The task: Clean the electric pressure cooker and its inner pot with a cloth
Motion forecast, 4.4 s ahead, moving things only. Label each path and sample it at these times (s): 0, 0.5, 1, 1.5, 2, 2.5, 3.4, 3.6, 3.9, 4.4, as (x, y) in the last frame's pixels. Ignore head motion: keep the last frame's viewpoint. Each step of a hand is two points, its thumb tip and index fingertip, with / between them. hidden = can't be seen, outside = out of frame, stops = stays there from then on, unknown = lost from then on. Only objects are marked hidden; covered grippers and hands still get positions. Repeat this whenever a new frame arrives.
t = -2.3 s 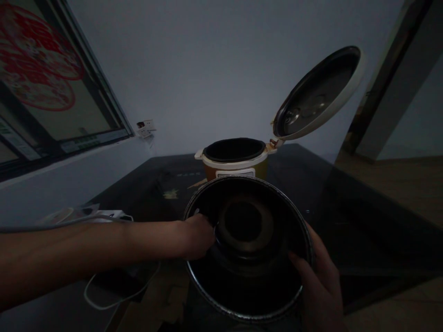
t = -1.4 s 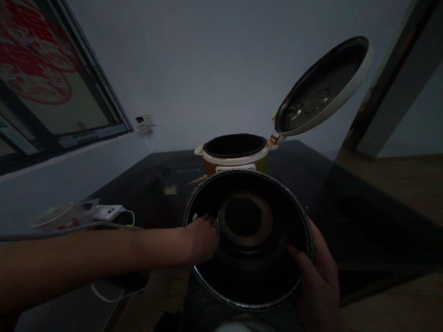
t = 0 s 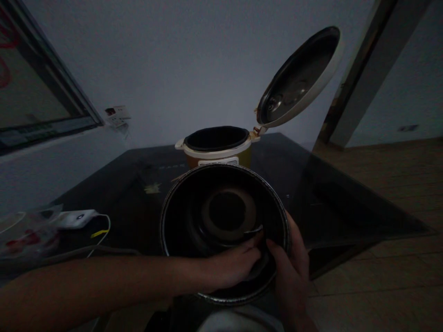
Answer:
black inner pot: (226, 232) (228, 229) (229, 231) (228, 231) (228, 230) (227, 230) (228, 230) (231, 227) (234, 226) (226, 236)
black cloth with white edge: (258, 249) (260, 252) (263, 256) (274, 233) (273, 230) (270, 220) (272, 225) (274, 231) (264, 253) (220, 264)
right hand: (269, 233)/(276, 207) (273, 232)/(281, 208) (272, 235)/(283, 213) (279, 237)/(282, 217) (279, 236)/(279, 216) (277, 242)/(280, 218) (281, 241)/(279, 216) (284, 237)/(283, 214) (282, 234)/(284, 212) (272, 238)/(280, 214)

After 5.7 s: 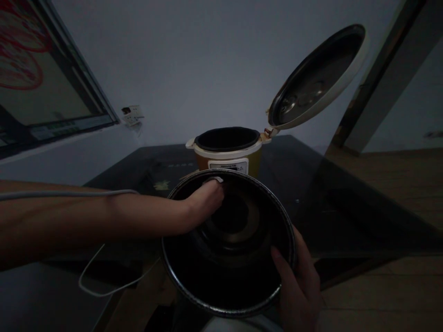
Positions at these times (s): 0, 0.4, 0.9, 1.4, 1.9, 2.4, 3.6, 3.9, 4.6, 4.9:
black cloth with white edge: (218, 185) (235, 184) (234, 179) (244, 180) (210, 176) (189, 203) (230, 248) (245, 263) (269, 224) (256, 195)
left hand: (212, 193)/(220, 194) (228, 201)/(227, 207) (222, 192)/(220, 198) (233, 192)/(236, 201) (207, 190)/(218, 185) (190, 225)/(193, 221) unknown
right hand: (273, 245)/(281, 220) (276, 245)/(282, 222) (276, 243)/(283, 220) (277, 242)/(283, 220) (274, 237)/(281, 215) (275, 241)/(283, 218) (268, 249)/(276, 223) (270, 254)/(279, 226) (272, 247)/(278, 224) (272, 247)/(279, 224)

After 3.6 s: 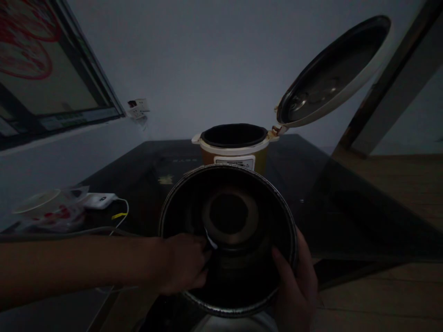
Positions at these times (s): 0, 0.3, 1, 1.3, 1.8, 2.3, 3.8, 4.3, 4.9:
black inner pot: (228, 239) (229, 240) (234, 230) (235, 232) (233, 233) (230, 235) (238, 226) stops
black cloth with white edge: (234, 244) (249, 260) (276, 223) (264, 193) (237, 181) (247, 189) (277, 228) (253, 250) (213, 220)
right hand: (274, 247)/(283, 221) (276, 252)/(285, 225) (279, 245)/(285, 223) (279, 245)/(286, 222) (278, 245)/(284, 221) (277, 250)/(285, 224) (280, 245)/(291, 221) (284, 242)/(296, 220) (281, 242)/(292, 220)

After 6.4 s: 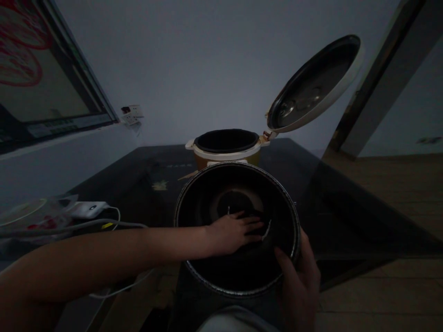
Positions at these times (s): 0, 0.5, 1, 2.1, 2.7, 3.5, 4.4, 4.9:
black cloth with white edge: (256, 227) (247, 200) (222, 201) (248, 205) (251, 206) (242, 198) (235, 220) (231, 233)
left hand: (245, 241)/(260, 238) (233, 213)/(255, 205) (213, 217)/(230, 204) (236, 222)/(257, 216) (237, 221)/(258, 216) (226, 207)/(248, 208) unknown

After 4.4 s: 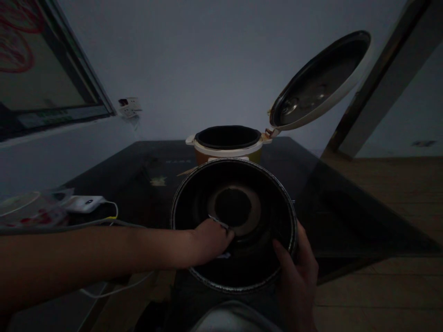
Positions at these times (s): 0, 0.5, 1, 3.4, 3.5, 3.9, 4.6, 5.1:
black inner pot: (234, 224) (234, 222) (235, 222) (249, 241) (248, 241) (243, 236) (241, 234) (238, 231)
black cloth with white edge: (234, 217) (229, 230) (231, 216) (172, 235) (172, 233) (176, 228) (180, 225) (181, 219)
right hand: (274, 238)/(283, 216) (273, 239)/(283, 217) (275, 239)/(284, 218) (295, 221)/(291, 204) (292, 220)/(288, 202) (285, 214)/(281, 200) (279, 211)/(276, 199) (277, 210)/(272, 197)

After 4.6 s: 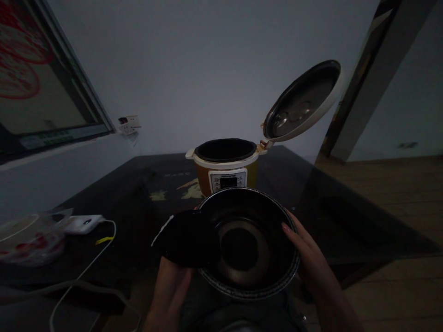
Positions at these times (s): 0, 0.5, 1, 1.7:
black inner pot: (246, 244) (244, 242) (243, 241) (251, 261)
black cloth with white edge: (186, 240) (187, 233) (189, 232) (241, 229)
left hand: (182, 228)/(186, 220) (183, 222)/(187, 217) (184, 222)/(183, 211) (240, 223)/(245, 208)
right hand: (282, 219)/(277, 207) (279, 218)/(274, 205) (292, 220)/(292, 204) (260, 235)/(252, 192)

